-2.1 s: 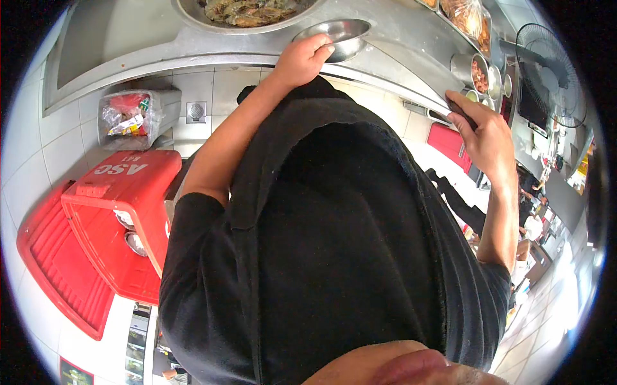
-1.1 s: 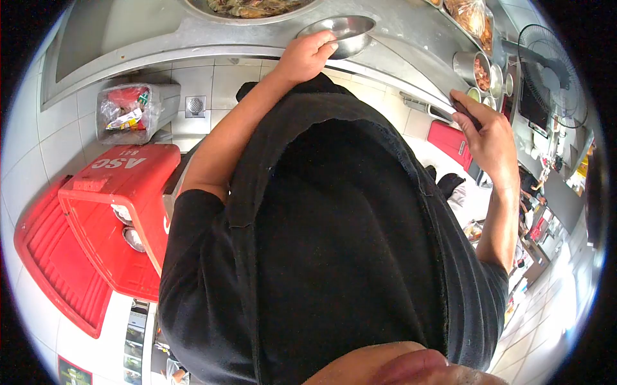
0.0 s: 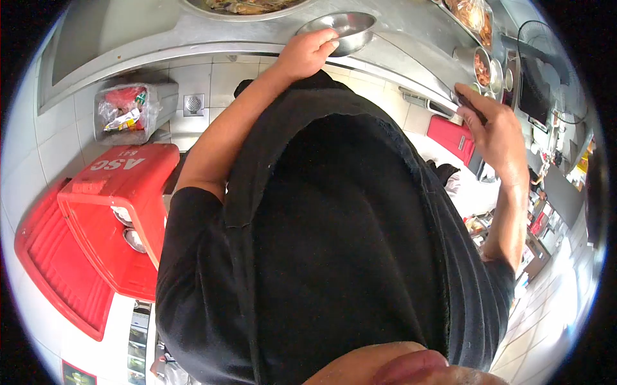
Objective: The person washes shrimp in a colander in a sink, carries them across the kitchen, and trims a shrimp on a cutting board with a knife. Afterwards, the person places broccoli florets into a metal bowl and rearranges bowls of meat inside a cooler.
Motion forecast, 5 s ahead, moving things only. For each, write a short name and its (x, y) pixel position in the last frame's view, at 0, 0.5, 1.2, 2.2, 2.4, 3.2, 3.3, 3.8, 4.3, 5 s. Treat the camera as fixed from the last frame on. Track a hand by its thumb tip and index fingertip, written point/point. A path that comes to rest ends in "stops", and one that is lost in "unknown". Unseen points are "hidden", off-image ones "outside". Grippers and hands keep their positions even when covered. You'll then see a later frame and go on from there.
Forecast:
steel mixing bowl: (338, 32) (331, 22) (336, 20) (382, 16) (357, 15) outside outside outside (299, 105) (166, 222)
steel mixing bowl: hidden (343, 39) hidden hidden hidden (375, 36) (368, 33) (414, 22) (279, 38) (155, 203)
dark-handled kitchen knife: (432, 73) (434, 47) (451, 55) hidden hidden hidden hidden hidden hidden hidden
left hand: (336, 43)/(335, 41) (331, 41)/(328, 34) (332, 38)/(332, 41) (377, 39)/(391, 33) (358, 42)/(373, 35) outside outside outside (311, 145)/(299, 146) (180, 249)/(173, 255)
right hand: (468, 110)/(464, 87) (465, 70)/(456, 55) (482, 101)/(486, 77) unknown

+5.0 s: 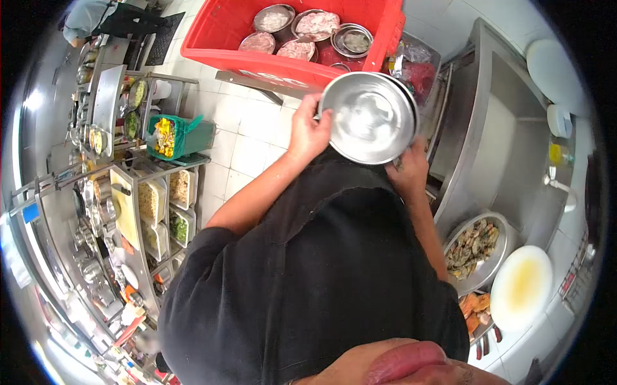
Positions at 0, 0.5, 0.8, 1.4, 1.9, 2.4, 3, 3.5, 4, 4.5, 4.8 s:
steel mixing bowl: (367, 118) (249, 105) (224, 103) (192, 103) (187, 102) (187, 109) (197, 105) (197, 106) (197, 102) hidden hidden
steel mixing bowl: (381, 116) (309, 72) (219, 95) (188, 101) (182, 102) (181, 108) (192, 104) (194, 106) (194, 103) (196, 106) (199, 111)
metal bowl of pale pink sliced meat: (296, 51) (296, 51) (296, 51) (296, 51) (296, 51) (296, 51) (296, 51) (300, 59) (330, 27) (315, 22) (317, 25)
left hand: (331, 112)/(327, 101) (237, 128)/(233, 125) (211, 121)/(211, 114) (179, 117)/(178, 113) (172, 115)/(172, 112) (172, 117)/(173, 116) (182, 117)/(181, 114) (183, 120)/(181, 116) (185, 117)/(183, 112) (185, 122)/(182, 118) (187, 127)/(184, 123)
right hand: (385, 161)/(394, 143) (339, 105)/(340, 91) (246, 104)/(230, 85) (357, 36)/(359, 37) (361, 36)/(361, 32) (365, 40)/(358, 34) (356, 40)/(359, 39) (330, 66)/(332, 68) (352, 35)/(352, 35) (318, 41)/(328, 37) (297, 70)/(291, 56)

